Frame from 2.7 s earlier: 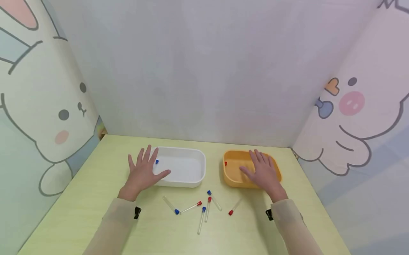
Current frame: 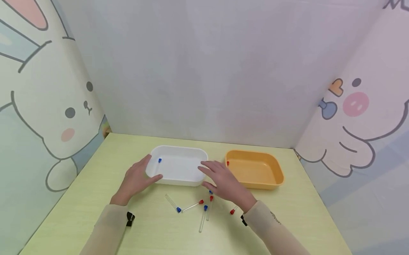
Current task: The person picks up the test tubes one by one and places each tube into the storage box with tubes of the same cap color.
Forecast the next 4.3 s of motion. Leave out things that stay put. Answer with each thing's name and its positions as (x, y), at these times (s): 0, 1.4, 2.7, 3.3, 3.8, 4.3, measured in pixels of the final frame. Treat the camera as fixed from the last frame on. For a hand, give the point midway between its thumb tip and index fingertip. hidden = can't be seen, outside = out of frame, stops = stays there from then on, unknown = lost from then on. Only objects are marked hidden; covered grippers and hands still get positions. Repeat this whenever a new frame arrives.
blue-capped test tube: (173, 203) (173, 203) (173, 206) (172, 209) (169, 208) (164, 201)
right hand: (200, 178) (176, 199) (170, 209) (169, 210) (167, 211) (162, 205)

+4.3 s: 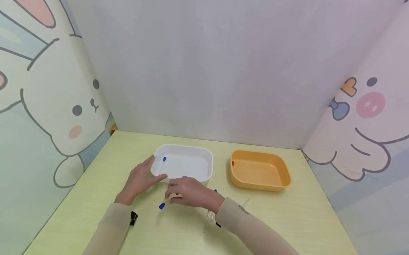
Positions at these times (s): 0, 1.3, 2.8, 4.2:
blue-capped test tube: (169, 200) (172, 173) (176, 150) (175, 161)
right hand: (166, 204) (168, 173) (172, 145) (172, 162)

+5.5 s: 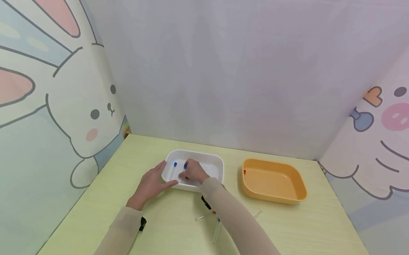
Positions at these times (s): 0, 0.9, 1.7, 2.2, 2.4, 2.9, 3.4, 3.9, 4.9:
right hand: (181, 173) (179, 171) (187, 164) (193, 164) (194, 164) (202, 168) (211, 179) (216, 193) (217, 216)

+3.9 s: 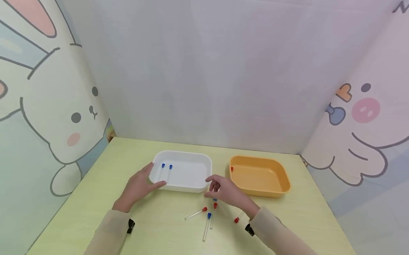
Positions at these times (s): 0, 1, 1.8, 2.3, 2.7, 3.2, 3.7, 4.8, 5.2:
blue-capped test tube: (206, 227) (206, 227) (206, 227) (206, 228) (203, 229) (202, 219) (201, 203) (193, 173) (191, 167)
right hand: (205, 191) (207, 213) (205, 228) (202, 231) (201, 236) (199, 222) (199, 206) (191, 175) (188, 168)

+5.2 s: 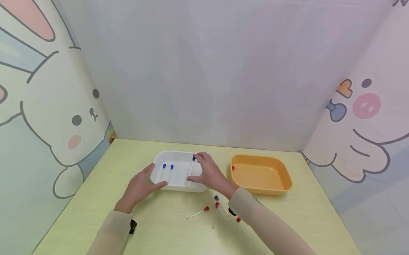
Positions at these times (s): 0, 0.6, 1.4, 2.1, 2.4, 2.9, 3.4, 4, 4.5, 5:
blue-capped test tube: (192, 167) (186, 164) (183, 169) (182, 173) stops
right hand: (189, 168) (184, 165) (180, 170) (178, 175) stops

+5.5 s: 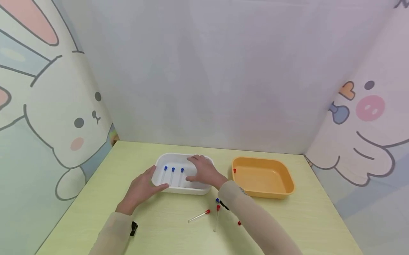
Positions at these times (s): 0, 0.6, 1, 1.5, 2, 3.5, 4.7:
blue-capped test tube: (223, 209) (223, 209) (223, 209) (223, 209) (223, 209) (225, 207) (217, 196)
right hand: (186, 170) (200, 172) (207, 177) (216, 186) (221, 201) (222, 211) (215, 198)

